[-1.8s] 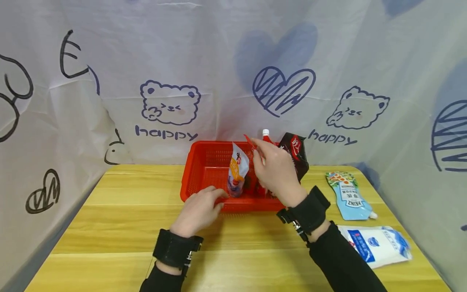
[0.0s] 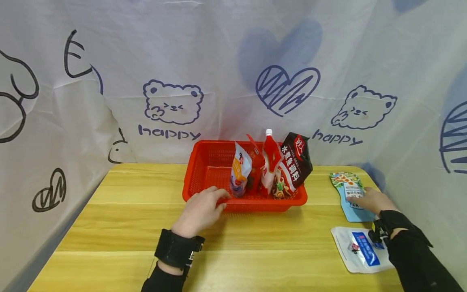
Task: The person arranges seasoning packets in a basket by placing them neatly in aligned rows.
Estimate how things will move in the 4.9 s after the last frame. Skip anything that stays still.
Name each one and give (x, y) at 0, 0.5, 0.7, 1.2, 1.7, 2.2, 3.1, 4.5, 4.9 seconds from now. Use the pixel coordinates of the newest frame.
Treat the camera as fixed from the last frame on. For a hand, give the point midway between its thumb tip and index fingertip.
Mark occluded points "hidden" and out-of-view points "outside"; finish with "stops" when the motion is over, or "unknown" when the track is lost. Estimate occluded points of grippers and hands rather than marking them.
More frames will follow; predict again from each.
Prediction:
light blue Heinz salad dressing pouch: (352, 195) (352, 197) (350, 195) (346, 191) (345, 179) (346, 172) (276, 173) (240, 198) (243, 201)
left hand: (226, 200) (226, 200) (226, 200) (226, 200) (226, 200) (227, 200) (227, 200) (221, 172) (224, 175)
right hand: (350, 192) (348, 193) (349, 191) (344, 182) (345, 171) (347, 166) (282, 166) (247, 187) (247, 191)

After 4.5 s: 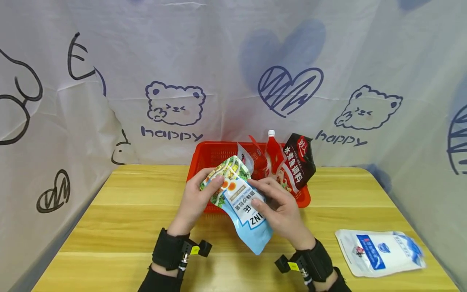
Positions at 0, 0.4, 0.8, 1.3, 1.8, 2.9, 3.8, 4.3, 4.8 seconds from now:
light blue Heinz salad dressing pouch: (241, 200) (244, 203) (243, 198) (237, 185) (239, 185) (256, 209) (252, 190) (253, 188) (246, 206)
left hand: (222, 173) (226, 176) (221, 172) (209, 165) (211, 168) (240, 201) (234, 189) (236, 188) (227, 178)
right hand: (249, 189) (249, 193) (258, 181) (263, 172) (257, 178) (271, 186) (274, 174) (260, 180) (251, 194)

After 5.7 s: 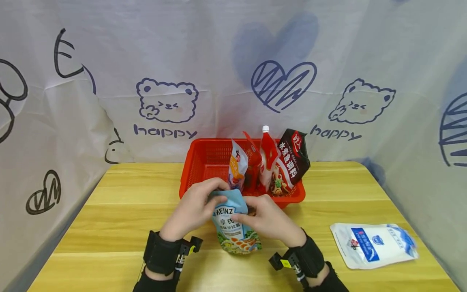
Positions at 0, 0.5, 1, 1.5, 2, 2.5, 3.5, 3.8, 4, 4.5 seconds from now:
light blue Heinz salad dressing pouch: (233, 225) (231, 209) (219, 172) (212, 165) (216, 170) (221, 172) (224, 167) stops
left hand: (228, 195) (224, 182) (212, 148) (205, 142) (211, 148) (217, 152) (220, 173) (227, 194) (228, 198) (228, 198)
right hand: (230, 210) (244, 192) (250, 194) (250, 196) (251, 196) (251, 196) (251, 196) (251, 197) (251, 196) (256, 195)

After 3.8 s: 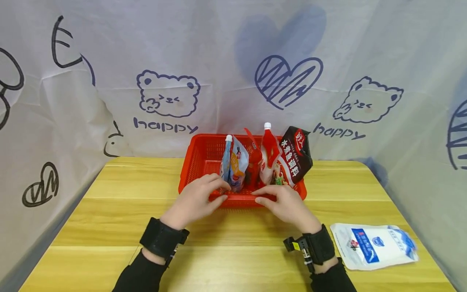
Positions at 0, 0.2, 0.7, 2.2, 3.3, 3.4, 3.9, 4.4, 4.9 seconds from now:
white and blue salt bag: (374, 246) (374, 246) (374, 246) (373, 246) (364, 242) (360, 240) (342, 224) (305, 203) (267, 194)
right hand: (251, 195) (251, 195) (256, 194) (366, 229) (361, 231) (359, 230) (345, 214) (313, 194) (278, 183)

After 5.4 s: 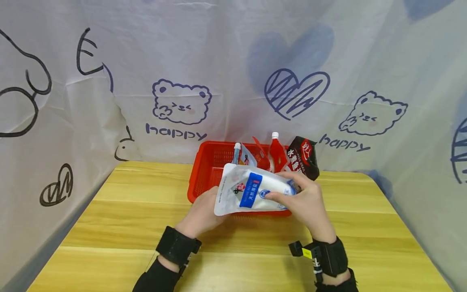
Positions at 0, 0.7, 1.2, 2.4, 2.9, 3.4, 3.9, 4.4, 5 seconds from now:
white and blue salt bag: (258, 191) (254, 194) (247, 196) (243, 206) (231, 214) (225, 219) (226, 216) (216, 200) (214, 173)
left hand: (235, 196) (238, 190) (236, 191) (228, 186) (220, 186) (218, 189) (219, 189) (210, 169) (210, 145)
right hand: (268, 182) (263, 186) (259, 188) (248, 200) (238, 212) (230, 215) (241, 209) (252, 200) (252, 200)

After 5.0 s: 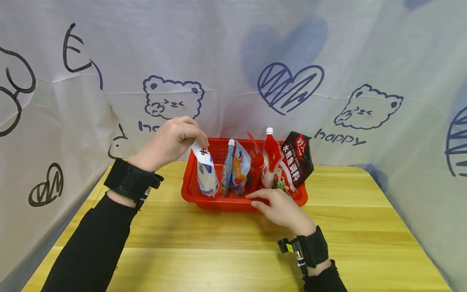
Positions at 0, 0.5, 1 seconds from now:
left hand: (202, 143) (205, 142) (211, 152)

